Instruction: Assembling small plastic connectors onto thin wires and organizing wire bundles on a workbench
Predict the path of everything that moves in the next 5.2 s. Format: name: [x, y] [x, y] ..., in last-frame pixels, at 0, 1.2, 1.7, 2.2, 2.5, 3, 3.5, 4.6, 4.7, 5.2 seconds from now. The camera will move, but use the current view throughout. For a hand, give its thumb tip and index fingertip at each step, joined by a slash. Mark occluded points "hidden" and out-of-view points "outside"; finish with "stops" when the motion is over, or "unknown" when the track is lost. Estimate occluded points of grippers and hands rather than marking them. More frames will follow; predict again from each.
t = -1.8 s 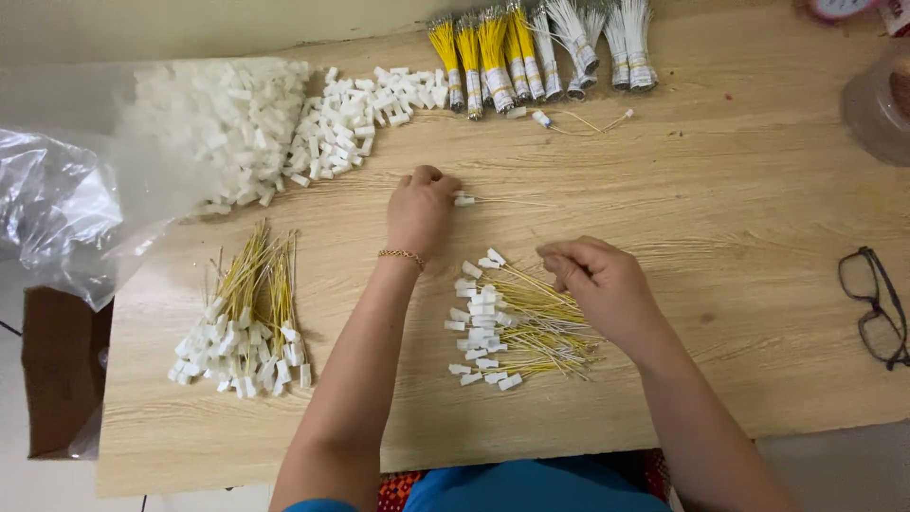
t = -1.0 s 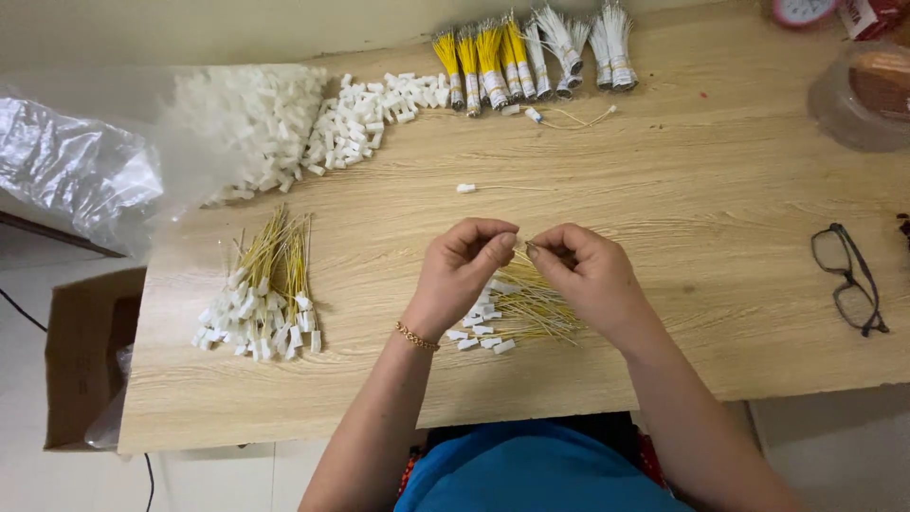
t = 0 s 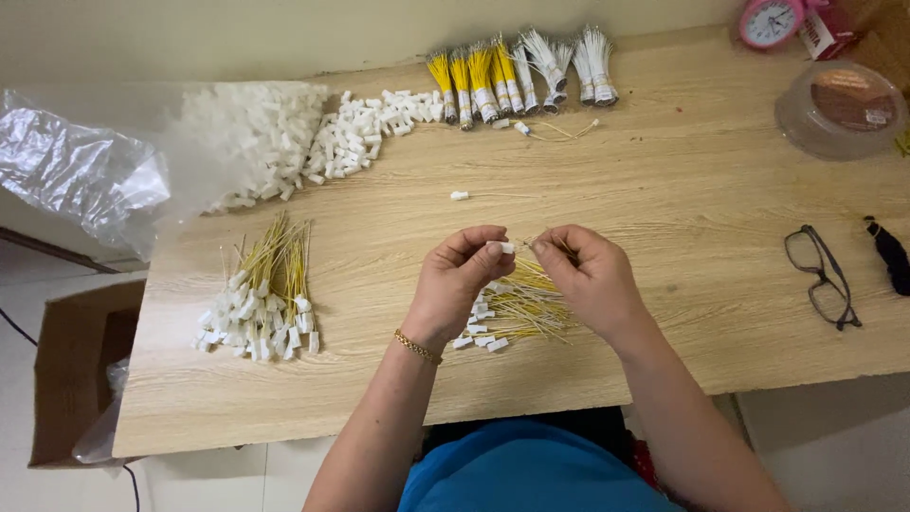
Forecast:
white connector with wire lead: [502, 247] [495, 253] [503, 257] [501, 253] [505, 257] [485, 256] hidden hidden hidden hidden
white connector with wire lead: [459, 195] [459, 195] [459, 195] [459, 195] [459, 195] [459, 195] [468, 204] [505, 259] [502, 259] [497, 251]
thin yellow wire: [532, 246] [519, 253] [520, 256] [518, 252] [515, 257] [508, 259] hidden hidden hidden hidden
thin yellow wire: hidden hidden hidden hidden hidden hidden [518, 211] [522, 262] stops
left hand: [497, 247]/[501, 233] [479, 234]/[498, 243] [489, 241]/[497, 250] [491, 236]/[499, 243] [499, 242]/[501, 253] [462, 205]/[452, 182] [480, 211]/[479, 196] [492, 261]/[497, 248] [491, 261]/[496, 249] [482, 253]/[485, 240]
right hand: [538, 246]/[535, 249] [530, 253]/[526, 258] [528, 254]/[527, 263] [526, 250]/[522, 258] [521, 252]/[522, 258] [515, 252]/[506, 253] [527, 212]/[519, 212] [527, 265]/[525, 263] [526, 263]/[522, 262] [537, 261]/[539, 262]

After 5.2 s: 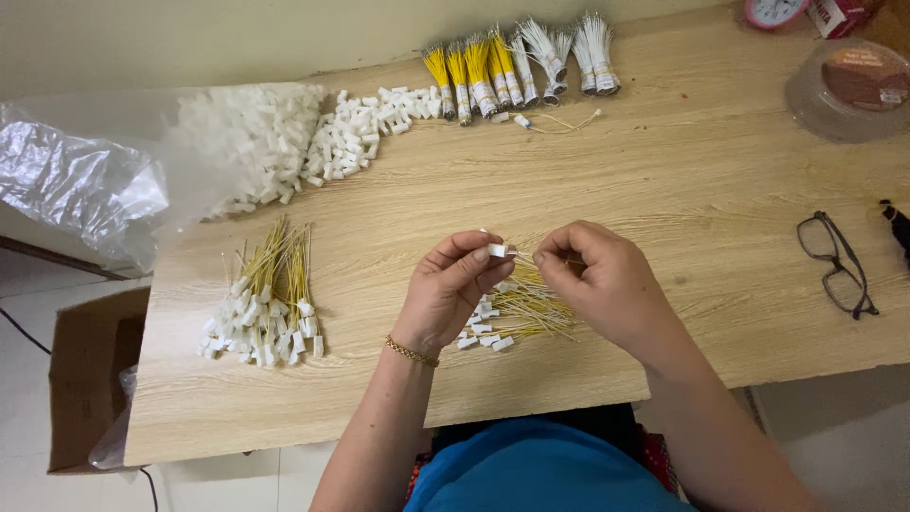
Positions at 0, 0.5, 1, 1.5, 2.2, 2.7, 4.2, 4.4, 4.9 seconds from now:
bunch of yellow wires with connectors: [512, 306] [512, 306] [512, 306] [512, 306] [512, 288] [436, 297] [338, 288] stops
clear plastic bag of connectors: [188, 162] [188, 162] [188, 162] [188, 162] [188, 162] [188, 162] [188, 162] [182, 154] [185, 110]
left hand: [484, 253]/[487, 239] [497, 256]/[499, 244] [497, 257]/[498, 246] [460, 264]/[465, 251] [542, 310]/[508, 247] [480, 279]/[470, 278] [309, 220]/[292, 231] [298, 212]/[296, 201] [251, 123]/[208, 112]
right hand: [541, 260]/[542, 260] [529, 259]/[535, 265] [522, 258]/[528, 263] [508, 325]/[514, 247] [539, 331]/[539, 263] [489, 283]/[483, 260] [450, 224]/[452, 191] [424, 141]/[417, 109] [412, 86]/[428, 74]

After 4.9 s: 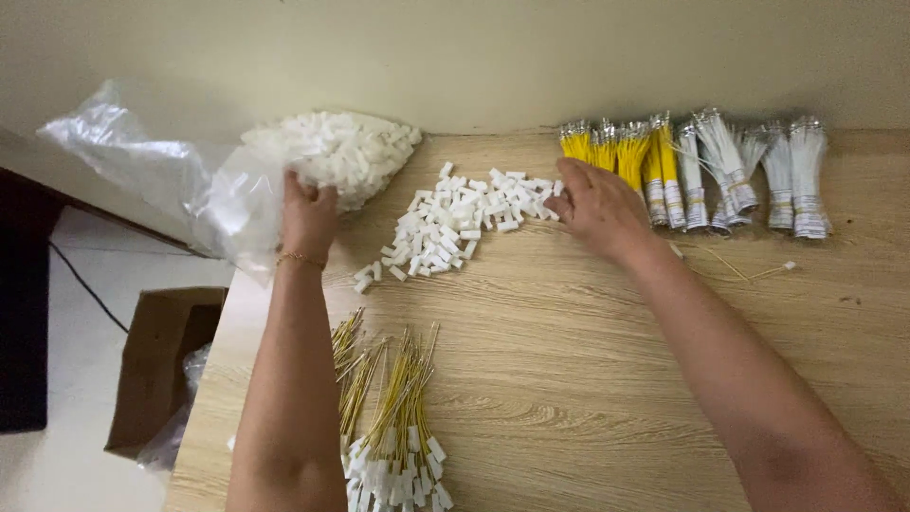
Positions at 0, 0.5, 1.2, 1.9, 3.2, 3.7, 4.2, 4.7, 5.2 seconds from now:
pile of loose white connectors: [455, 218] [448, 215] [542, 305] [560, 339] [570, 358] [565, 349] [563, 333] [565, 343] [565, 343]
bundle of white wires: [725, 161] [725, 161] [725, 161] [725, 161] [725, 161] [725, 161] [725, 161] [725, 161] [752, 123]
left hand: [338, 190]/[296, 170] [410, 215]/[366, 224] [539, 301]/[522, 277] [434, 176]/[417, 158] [518, 346]/[488, 305] [534, 368]/[498, 328] [547, 370]/[509, 328] [544, 375]/[516, 333] [547, 367]/[522, 332]
right hand: [540, 195]/[560, 171] [478, 187]/[497, 170] [555, 289]/[553, 277] [482, 164]/[485, 144] [681, 391]/[682, 347] [595, 446]/[633, 391] [535, 443]/[594, 372] [797, 216]/[779, 216] [775, 191]/[793, 175]

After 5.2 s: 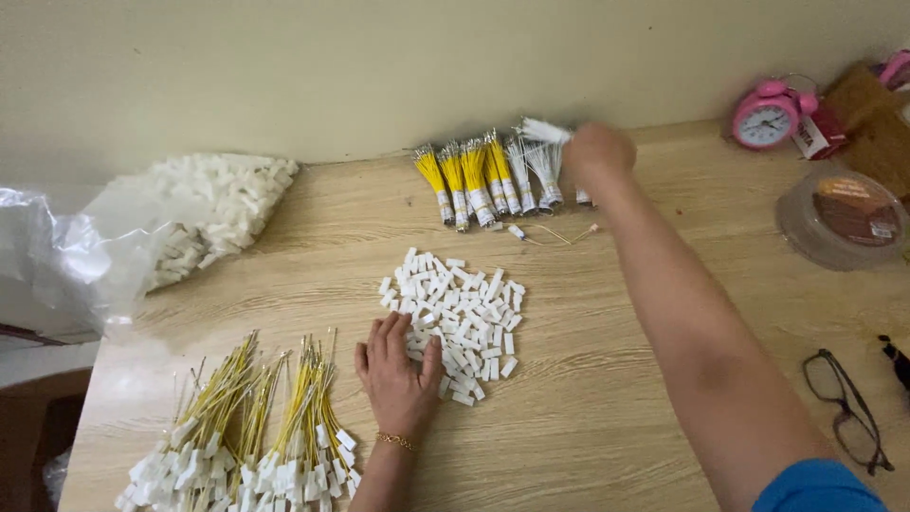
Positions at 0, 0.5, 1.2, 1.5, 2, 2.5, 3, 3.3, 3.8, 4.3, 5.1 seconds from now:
bundle of white wires: [552, 134] [615, 212] [568, 469] [556, 452] [552, 478] [547, 476] [546, 506] [539, 503] [536, 481] [537, 482] [537, 489]
yellow rubber band: hidden hidden [588, 445] [580, 442] [572, 460] [564, 477] [559, 482] [553, 485] [543, 462] [550, 494] [588, 441]
left hand: [434, 342]/[409, 318] [450, 347]/[399, 311] [571, 507]/[574, 508] [572, 511]/[555, 440] outside/[568, 470] outside/[554, 468] outside/[560, 450] outside/[536, 444] outside/[531, 435] outside/[529, 453] outside/[542, 466]
right hand: [572, 177]/[580, 164] [662, 217]/[675, 187] [599, 441]/[591, 391] [604, 460]/[609, 461] [594, 469]/[604, 478] [597, 508]/outside [573, 490]/[584, 504] [578, 504]/outside [578, 492]/[589, 495] [557, 511]/[561, 508] [598, 424]/[589, 430]

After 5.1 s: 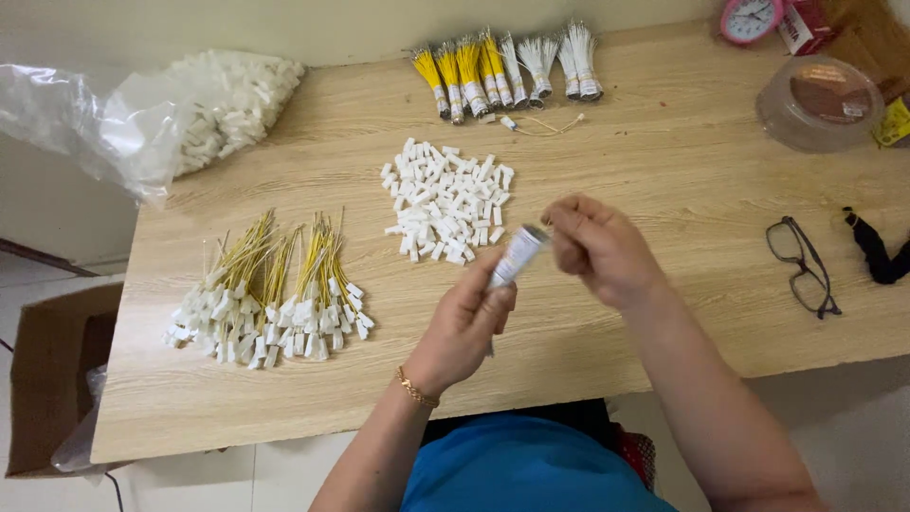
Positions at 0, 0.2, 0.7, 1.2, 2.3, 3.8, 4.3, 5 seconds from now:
bundle of white wires: [508, 273] [492, 264] [489, 266] [494, 269] [519, 277] [620, 240] [645, 230] [641, 223]
yellow rubber band: [549, 228] [513, 280] [526, 294] [587, 228] hidden hidden hidden hidden
left hand: [503, 290]/[511, 249] [494, 271]/[496, 235] [490, 269]/[494, 233] [508, 277]/[504, 294] [521, 287]/[514, 240] [521, 266]/[518, 224] [489, 246]/[498, 224] [547, 202]/[532, 171]
right hand: [558, 212]/[550, 217] [514, 279]/[507, 278] [533, 291]/[523, 288] [589, 234]/[585, 225] [544, 254]/[529, 231] [643, 254]/[650, 260] [652, 251]/[664, 214] [652, 231]/[658, 217]

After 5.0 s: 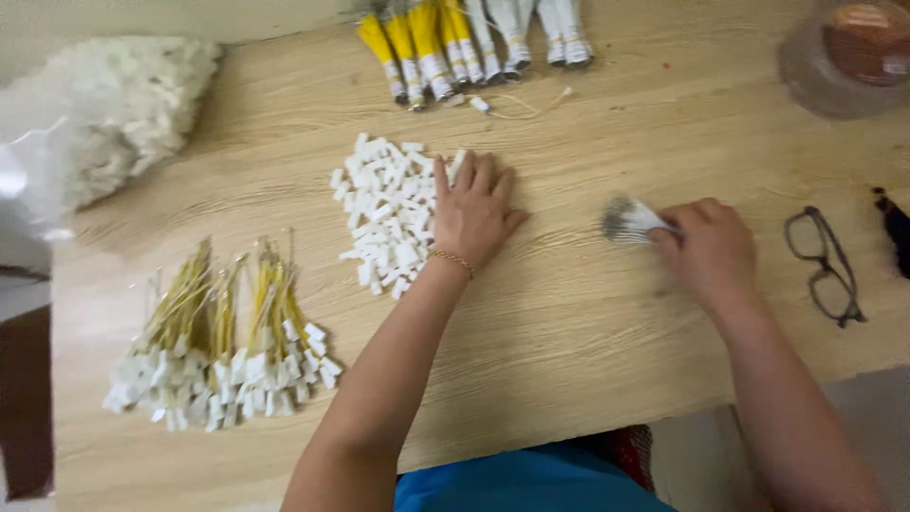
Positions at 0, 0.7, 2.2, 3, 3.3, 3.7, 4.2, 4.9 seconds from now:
bundle of white wires: [643, 222] [661, 228] [666, 244] stops
small bunch of white wires: hidden hidden [563, 263] [524, 332] [515, 335] [513, 331] [514, 320] [556, 271]
small white plastic connector: hidden hidden hidden [478, 319] [472, 327] [486, 335] [498, 328] [494, 344]
left hand: [532, 210]/[513, 168] [603, 275]/[611, 246] [487, 238]/[486, 224] [463, 305]/[466, 302] [462, 308]/[463, 311] [479, 317]/[474, 320] [495, 310]/[490, 315] [467, 267]/[462, 258]
right hand: [656, 234]/[663, 214] [682, 227]/[682, 214] [549, 278]/[550, 274] [510, 341]/[514, 335] [504, 343]/[506, 339] [500, 343]/[504, 337] [509, 329]/[512, 326] [557, 277]/[554, 280]

